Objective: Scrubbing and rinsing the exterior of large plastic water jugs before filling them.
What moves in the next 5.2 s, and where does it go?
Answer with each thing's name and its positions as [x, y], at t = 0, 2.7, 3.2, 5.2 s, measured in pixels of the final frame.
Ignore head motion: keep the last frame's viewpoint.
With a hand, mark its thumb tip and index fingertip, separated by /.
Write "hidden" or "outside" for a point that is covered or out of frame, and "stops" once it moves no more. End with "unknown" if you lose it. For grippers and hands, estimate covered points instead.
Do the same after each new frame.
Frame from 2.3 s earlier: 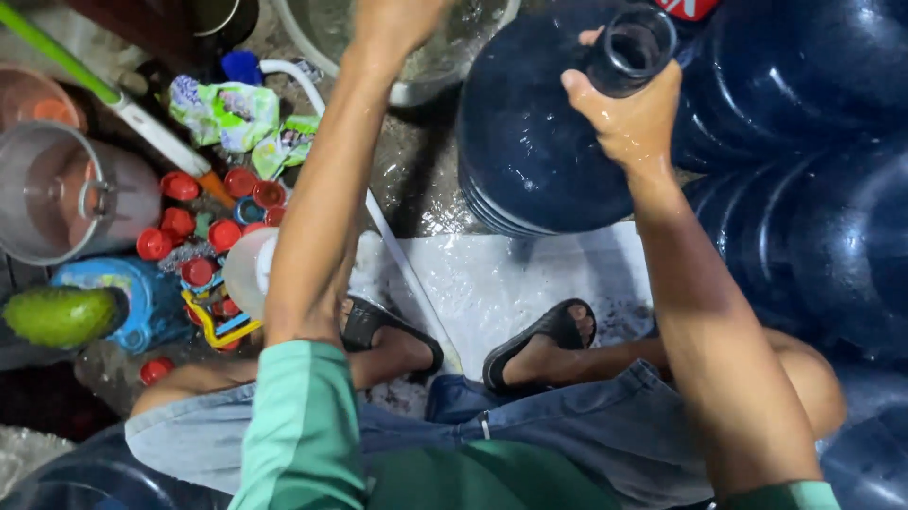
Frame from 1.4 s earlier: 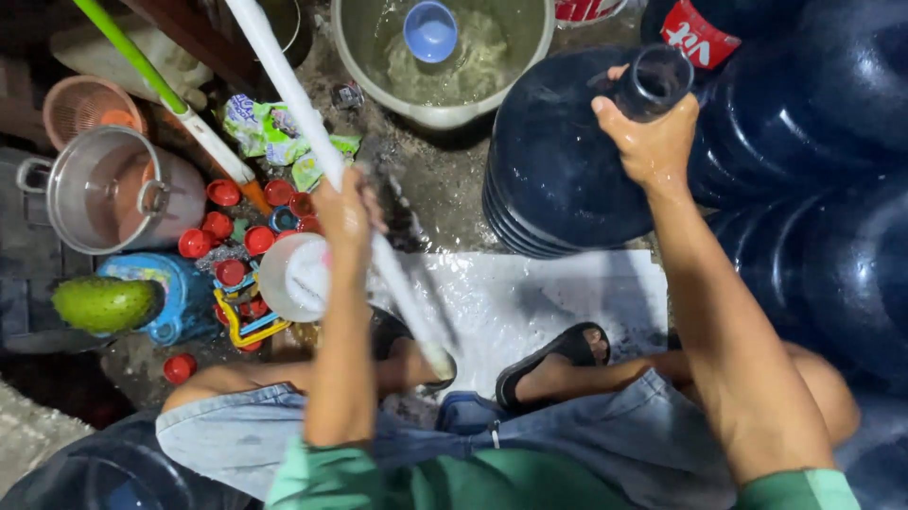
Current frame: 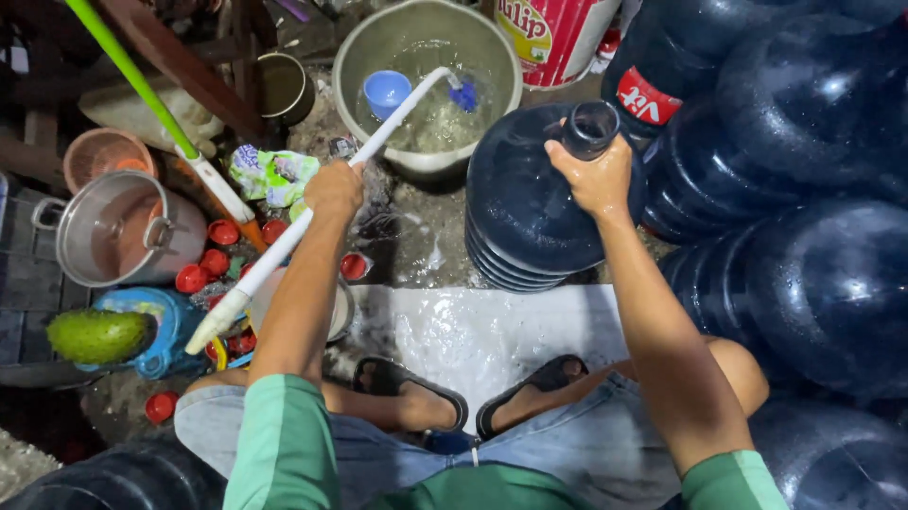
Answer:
large blue water jug with red label: [546, 193] [514, 183] [515, 92] [494, 233]
long white pipe brush with blue head: [324, 198] [555, 21] [605, 2] [502, 186]
small blue plastic scoop: [387, 93] [387, 93] [406, 68] hidden
right hand: [546, 146]/[568, 121] [511, 84]/[531, 90] [563, 10]/[572, 39] [509, 94]/[508, 111]

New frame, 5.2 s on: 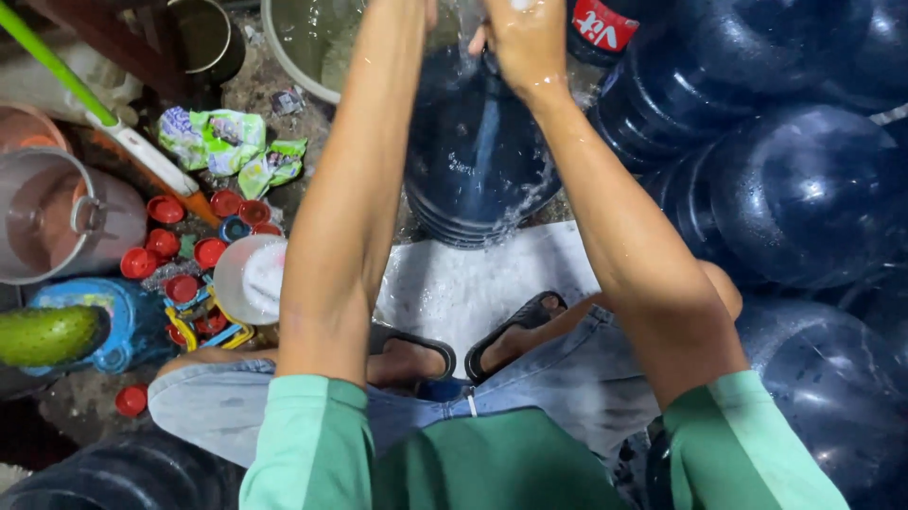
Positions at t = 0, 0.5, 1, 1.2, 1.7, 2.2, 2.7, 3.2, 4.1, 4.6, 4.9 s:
large blue water jug with red label: [482, 153] [459, 134] [455, 138] [463, 139] [449, 134] [446, 151] [433, 152] [425, 154] [473, 149] [546, 115] [544, 119]
long white pipe brush with blue head: [491, 92] [498, 41] [503, 70] [509, 65] [491, 59] [497, 71] [464, 63] [464, 46] [497, 58] [442, 193] [467, 231]
right hand: outside/[484, 12] outside outside/[556, 13] outside outside/[559, 6] outside outside outside [457, 83]/[483, 41] [457, 200]/[453, 156] [484, 246]/[456, 223]

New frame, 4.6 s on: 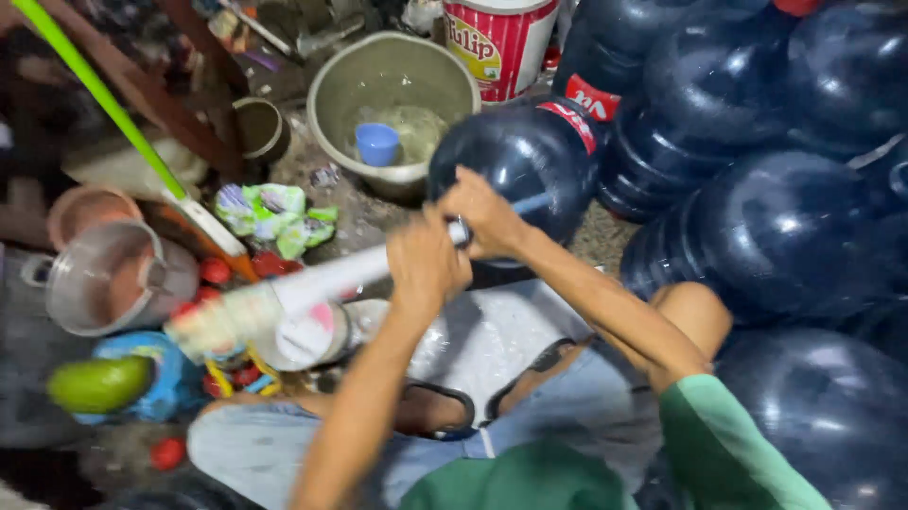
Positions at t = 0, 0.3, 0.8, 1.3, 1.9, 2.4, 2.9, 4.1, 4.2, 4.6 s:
large blue water jug with red label: [518, 173] [524, 176] [534, 191] [529, 189] [547, 194] [537, 203] [528, 194] [522, 196] [517, 194] [513, 197]
long white pipe brush with blue head: [433, 244] [465, 278] [470, 316] [483, 321] [482, 329] [494, 347] [484, 347] [456, 340] [463, 352] [463, 367]
left hand: [460, 254]/[427, 214] [468, 308]/[450, 305] [479, 329]/[467, 342] [453, 358]/[452, 389] [473, 370]/[463, 390] [485, 358]/[487, 377] [478, 378]/[470, 397] [443, 399]/[440, 400] [452, 424]/[443, 428] [453, 443]/[436, 445]
right hand: [447, 249]/[440, 212] [482, 291]/[450, 270] [471, 284]/[464, 286] [474, 294]/[468, 297] [488, 290]/[480, 295] [487, 310]/[482, 319] [477, 311]/[469, 313] [466, 304]/[459, 307] stops

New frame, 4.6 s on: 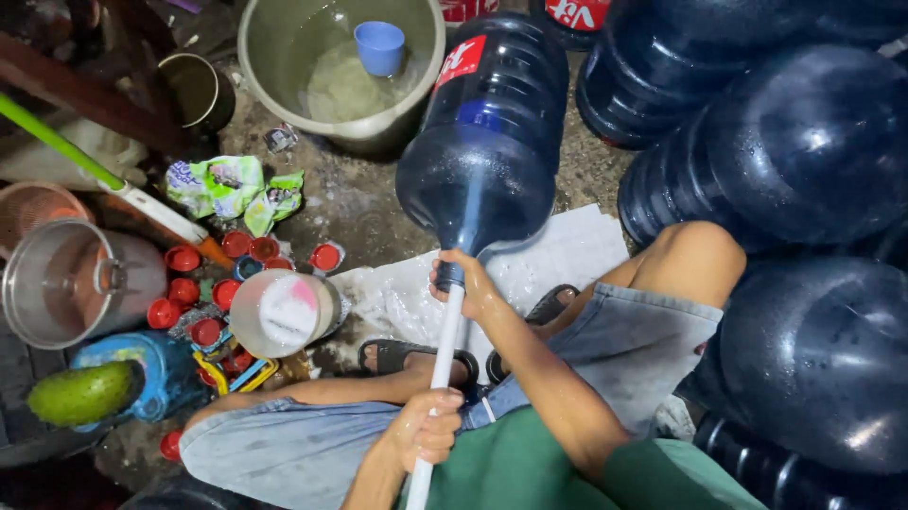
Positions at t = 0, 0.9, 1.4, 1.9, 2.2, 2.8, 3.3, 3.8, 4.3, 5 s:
large blue water jug with red label: [482, 135] [473, 132] [481, 129] [469, 121] [468, 121] [491, 131] [445, 193] [421, 211] [403, 204] [414, 195]
long white pipe brush with blue head: [451, 323] [430, 327] [435, 346] [416, 328] [422, 327] [392, 332] [415, 98] [417, 115] [400, 135] [414, 129]
left hand: [450, 400]/[434, 404] [447, 325]/[436, 336] [441, 385]/[422, 394] [423, 367]/[422, 371] [432, 358]/[435, 368] [401, 330]/[387, 330] [410, 70]/[405, 78] [435, 119]/[432, 80] [444, 155]/[392, 102] [458, 151]/[415, 114]
right hand: [445, 255]/[439, 256] [436, 253]/[433, 258] [441, 251]/[434, 256] [434, 248]/[427, 252] [435, 243]/[430, 248] [441, 233]/[440, 233] [454, 92]/[426, 104] [484, 71]/[467, 84] [342, 66]/[353, 63] [349, 35]/[371, 57]

